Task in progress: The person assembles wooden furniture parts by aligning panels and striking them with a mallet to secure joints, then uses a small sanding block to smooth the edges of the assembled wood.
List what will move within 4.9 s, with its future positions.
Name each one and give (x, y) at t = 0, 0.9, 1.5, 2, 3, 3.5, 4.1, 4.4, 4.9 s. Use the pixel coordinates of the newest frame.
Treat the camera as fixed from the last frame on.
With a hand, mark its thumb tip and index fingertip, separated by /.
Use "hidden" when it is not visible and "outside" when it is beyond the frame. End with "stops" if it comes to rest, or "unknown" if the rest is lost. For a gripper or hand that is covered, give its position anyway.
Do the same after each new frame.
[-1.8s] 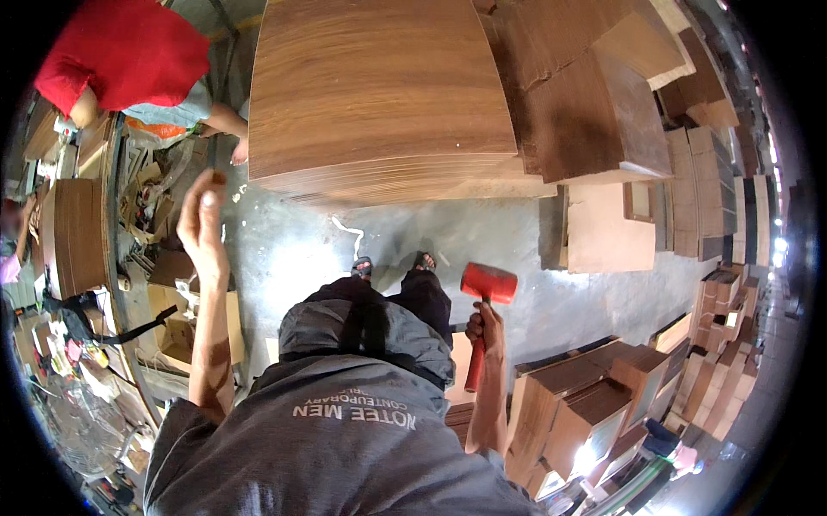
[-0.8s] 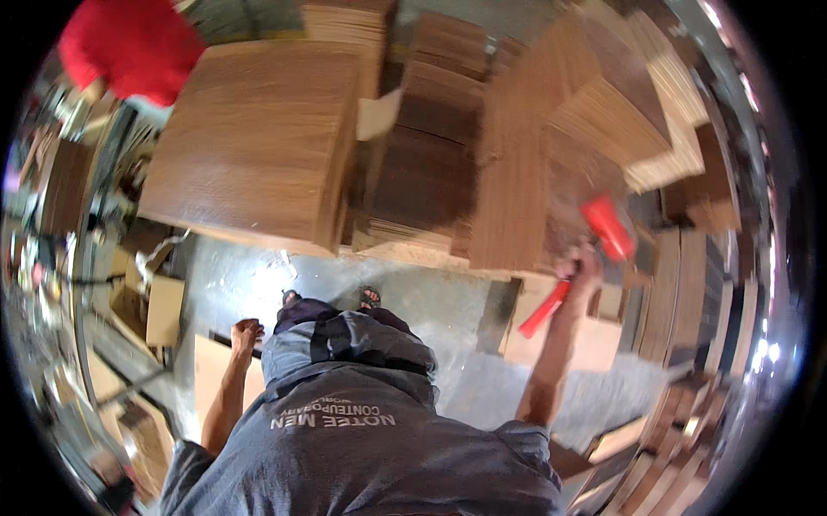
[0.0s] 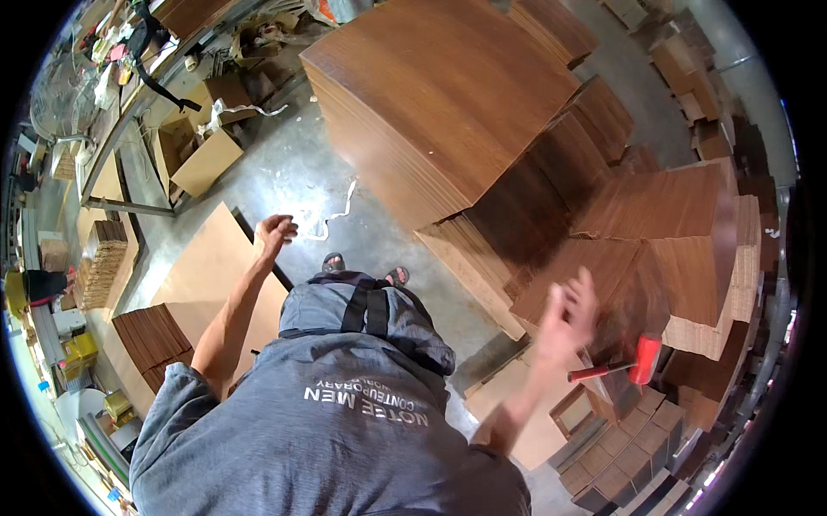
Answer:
left hand: (288, 219)/(291, 217) (273, 141)/(277, 134) (329, 73)/(332, 65) (331, 68)/(331, 64) (326, 67)/(323, 66) (263, 228)/(262, 230) (293, 350)/(298, 351) (344, 370)/(350, 371) (385, 372)/(391, 369)
right hand: (558, 289)/(584, 273) (486, 218)/(504, 205) (485, 215)/(499, 206) (483, 212)/(495, 208) (485, 210)/(497, 205) (432, 296)/(436, 291) (422, 288)/(424, 289) (417, 277)/(417, 278) (426, 275)/(426, 275)

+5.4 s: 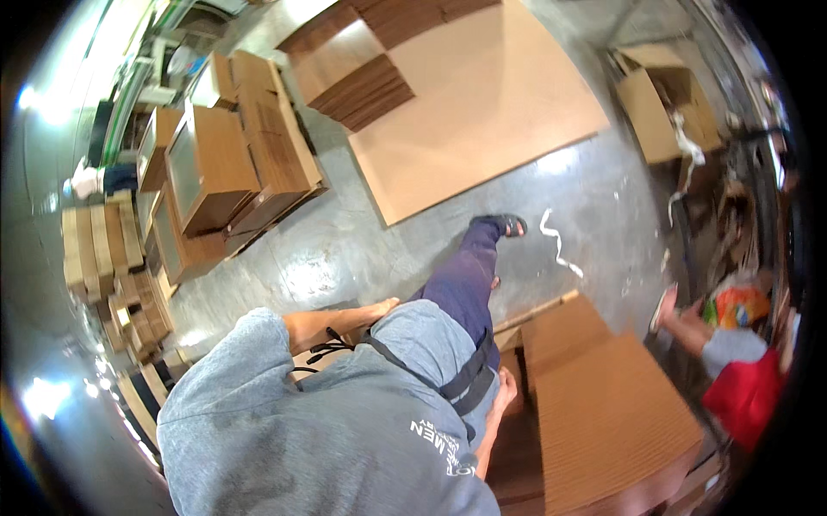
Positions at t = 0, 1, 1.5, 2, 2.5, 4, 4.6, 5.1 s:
left hand: (408, 325)/(411, 327) (434, 248)/(436, 248) (541, 152)/(537, 157) (608, 154)/(599, 156) (639, 197)/(631, 200) (659, 213)/(655, 214) (669, 226)/(666, 222) (661, 225)/(657, 224)
right hand: (502, 371)/(503, 366) (519, 345)/(518, 341) (494, 328)/(495, 323) (521, 281)/(518, 278) (516, 280)/(514, 275) (509, 265)/(510, 259) (548, 192)/(544, 188) (546, 157)/(544, 154)

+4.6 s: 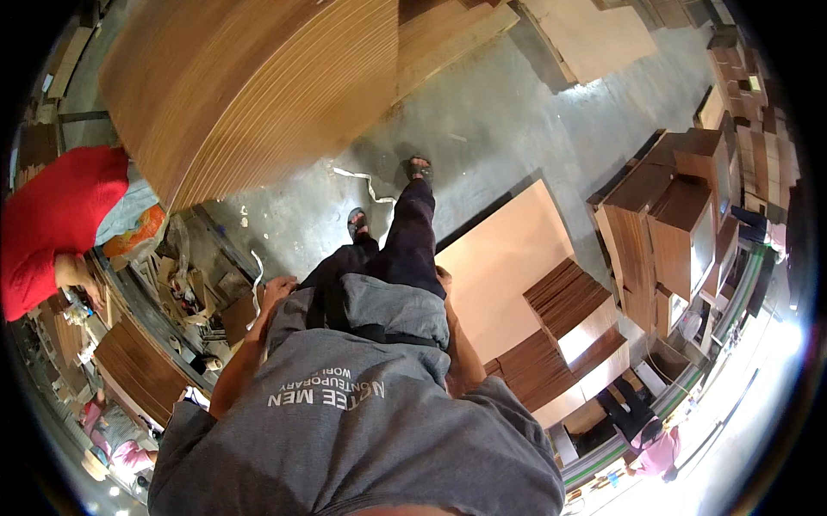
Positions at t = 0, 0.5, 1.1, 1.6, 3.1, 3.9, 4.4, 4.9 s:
left hand: (293, 285)/(294, 283) (303, 283)/(304, 278) (356, 263)/(353, 256) (371, 229)/(370, 223) (434, 224)/(419, 207) (432, 223)/(417, 203) (435, 216)/(421, 201) (436, 212)/(424, 197)
right hand: (429, 270)/(429, 269) (437, 299)/(436, 297) (497, 269)/(494, 266) (508, 236)/(505, 233) (483, 197)/(482, 196) (468, 167)/(467, 165) (464, 154)/(464, 145) (462, 161)/(463, 154)

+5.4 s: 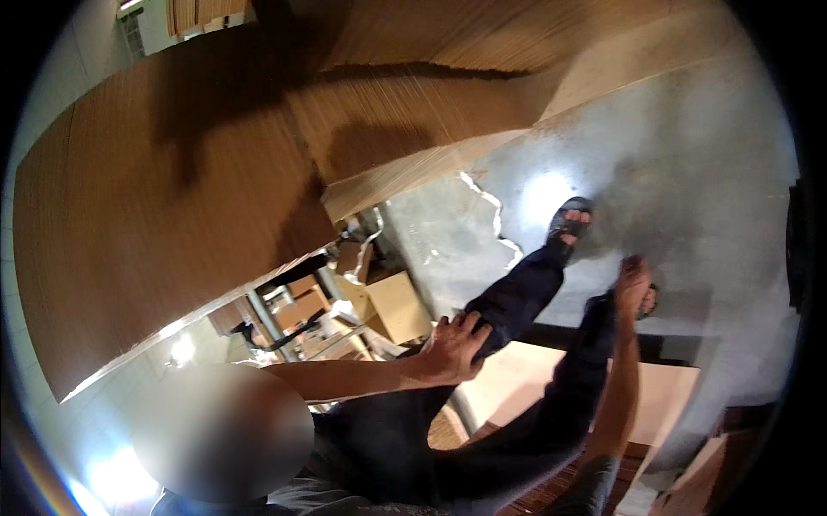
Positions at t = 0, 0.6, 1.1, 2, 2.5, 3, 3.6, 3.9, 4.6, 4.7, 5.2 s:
thin metal scraper blade: (638, 291) (573, 512) outside outside outside (161, 483) (209, 493) (194, 496) (157, 501) (144, 485) (86, 437)
left hand: (478, 362)/(485, 328) (492, 376)/(498, 348) (298, 512)/(347, 511) outside outside (214, 462)/(224, 463) (257, 467)/(262, 461) (241, 484)/(244, 478) unknown
right hand: (627, 257)/(627, 260) (618, 443)/(617, 437) outside outside outside (211, 507)/(200, 509) (262, 489)/(240, 479) (276, 489)/(273, 484) (180, 501)/(185, 489) (161, 483)/(171, 468) (82, 426)/(80, 405)

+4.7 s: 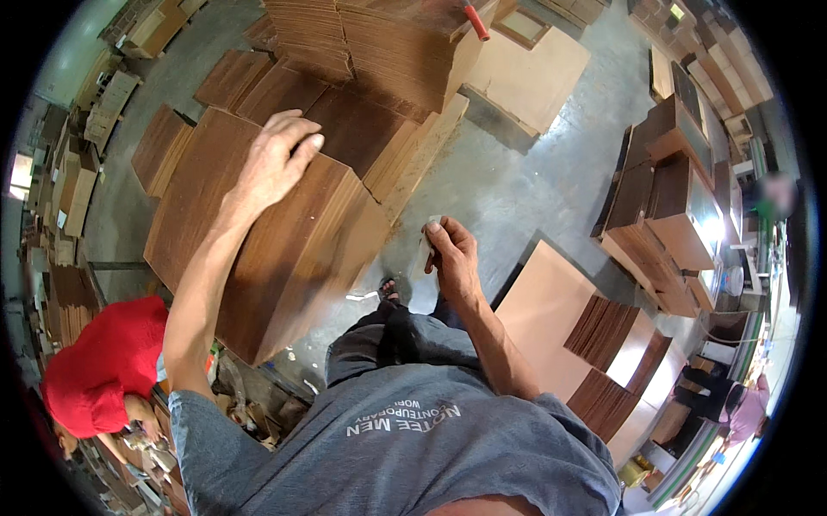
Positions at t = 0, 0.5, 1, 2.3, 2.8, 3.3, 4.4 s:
thin metal scraper blade: (430, 245) (369, 204) (371, 223) (359, 205) (374, 199) (404, 253) (404, 229)
left hand: (318, 139)/(313, 129) (328, 151)/(315, 155) (329, 152)/(316, 158) (331, 153)/(319, 158) (330, 153)/(318, 159) (328, 149)/(316, 157) (324, 147)/(318, 151)
right hand: (432, 224)/(424, 233) (377, 180)/(371, 178) (378, 201)/(374, 202) (365, 176)/(364, 174) (382, 181)/(374, 182) (407, 230)/(400, 235) (405, 212)/(400, 216)

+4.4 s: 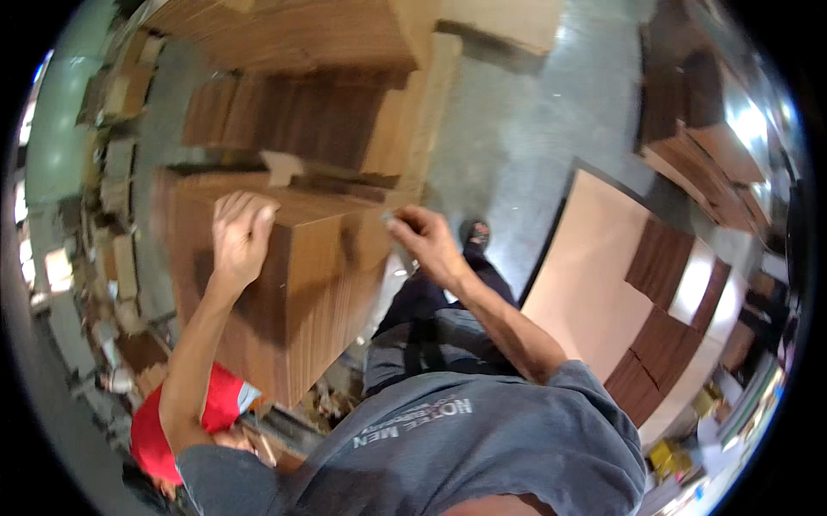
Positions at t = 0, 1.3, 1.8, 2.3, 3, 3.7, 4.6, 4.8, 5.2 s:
thin metal scraper blade: (397, 240) (329, 256) (321, 251) (314, 250) (402, 256) (407, 224) (362, 128) (358, 135) (332, 126)
left hand: (268, 208)/(270, 209) (273, 219)/(272, 215) (276, 227)/(271, 226) (273, 224)/(271, 221) (249, 264)/(241, 241) (242, 259)/(237, 244) (275, 235)/(270, 226) stops
right hand: (390, 224)/(390, 225) (319, 231)/(323, 226) (309, 225)/(314, 225) (311, 230)/(316, 222) (405, 237)/(404, 243) (407, 210)/(409, 210) (368, 117)/(370, 118) (364, 131)/(369, 125) outside

